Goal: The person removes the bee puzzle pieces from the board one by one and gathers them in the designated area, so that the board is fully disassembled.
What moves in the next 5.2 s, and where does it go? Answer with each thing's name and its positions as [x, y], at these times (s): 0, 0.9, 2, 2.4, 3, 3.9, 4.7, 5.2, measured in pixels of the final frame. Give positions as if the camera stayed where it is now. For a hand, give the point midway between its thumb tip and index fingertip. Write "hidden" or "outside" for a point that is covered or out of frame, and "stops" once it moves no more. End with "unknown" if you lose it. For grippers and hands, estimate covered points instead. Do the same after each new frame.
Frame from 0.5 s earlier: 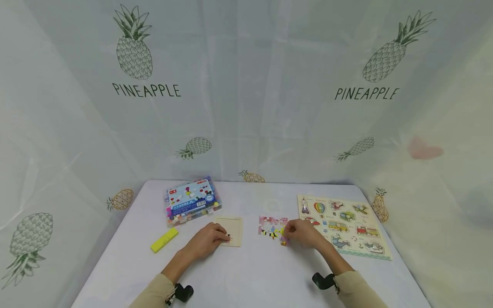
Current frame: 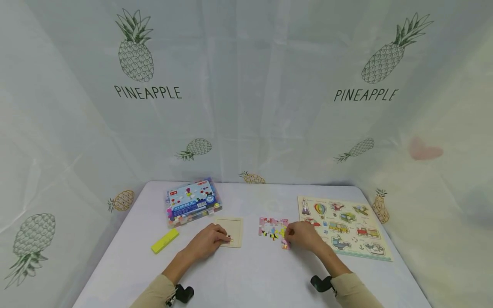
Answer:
pink puzzle piece with black marks: [228, 240] [228, 240] [226, 240] [226, 240] [225, 240] [226, 240] [237, 238] [258, 240]
right hand: [288, 241] [284, 241] [229, 243] [228, 244] [229, 241] [228, 242] [241, 239] [263, 241]

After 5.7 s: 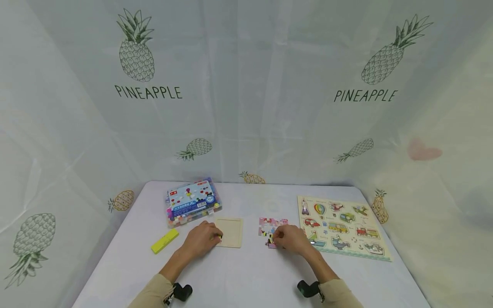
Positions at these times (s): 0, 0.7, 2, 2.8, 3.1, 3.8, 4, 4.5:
pink corner puzzle piece: hidden hidden hidden [217, 240] [217, 239] [216, 239] [217, 238] [240, 240]
right hand: [276, 244] [276, 245] [263, 245] [223, 242] [219, 241] [218, 237] [218, 237] [239, 235]

